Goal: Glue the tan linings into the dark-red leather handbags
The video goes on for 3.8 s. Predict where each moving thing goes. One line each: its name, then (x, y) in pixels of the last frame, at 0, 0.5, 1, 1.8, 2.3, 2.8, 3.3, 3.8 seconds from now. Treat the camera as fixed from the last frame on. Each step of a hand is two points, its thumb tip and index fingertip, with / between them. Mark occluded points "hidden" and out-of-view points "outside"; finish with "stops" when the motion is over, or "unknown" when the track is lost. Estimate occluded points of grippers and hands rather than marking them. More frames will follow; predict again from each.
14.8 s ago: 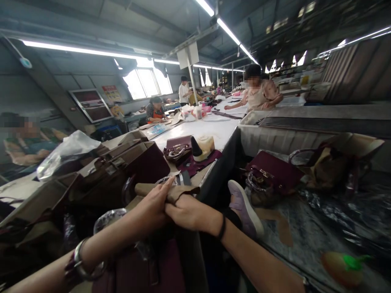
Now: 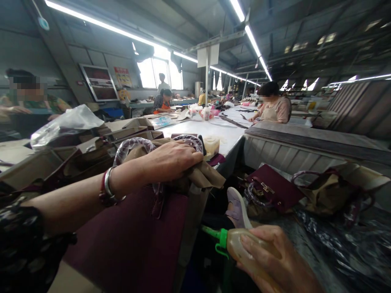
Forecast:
dark-red handbag with tan lining: (139, 224) (146, 190) (147, 184) (151, 179) (154, 169) (157, 176) (158, 175) (153, 180)
glue bottle with green nozzle: (244, 246) (226, 197) (229, 174) (218, 199) (208, 193) (209, 194) (208, 189) (206, 193)
left hand: (189, 163)/(192, 165) (181, 140)/(182, 142) (181, 137)/(183, 138) (171, 134)/(176, 133) (166, 137)/(166, 137) (164, 151)/(164, 154) (165, 152)/(164, 156) (157, 168)/(159, 169)
right hand: (249, 258)/(238, 243) (227, 200)/(220, 191) (229, 179)/(225, 169) (219, 202)/(214, 194) (208, 197)/(205, 188) (210, 198)/(207, 191) (207, 192)/(205, 189) (207, 195)/(204, 191)

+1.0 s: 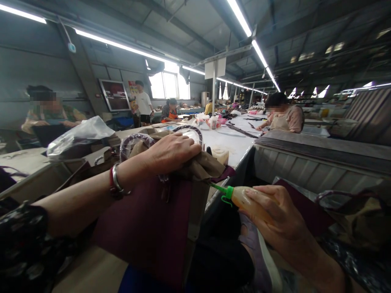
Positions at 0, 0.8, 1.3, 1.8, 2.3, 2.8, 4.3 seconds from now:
dark-red handbag with tan lining: (153, 208) (157, 202) (161, 189) (164, 196) (165, 195) (159, 203) hidden
glue bottle with green nozzle: (247, 200) (234, 229) (220, 218) (221, 217) (219, 211) (216, 215) (214, 230)
left hand: (191, 153)/(193, 154) (181, 150)/(185, 148) (174, 152)/(175, 152) (172, 167)/(172, 170) (173, 169)/(171, 172) (165, 188)/(166, 189) unknown
right hand: (247, 206)/(243, 194) (235, 233)/(229, 223) (220, 222)/(217, 213) (221, 221)/(218, 213) (218, 213)/(215, 210) (218, 218)/(215, 213) (217, 230)/(213, 223)

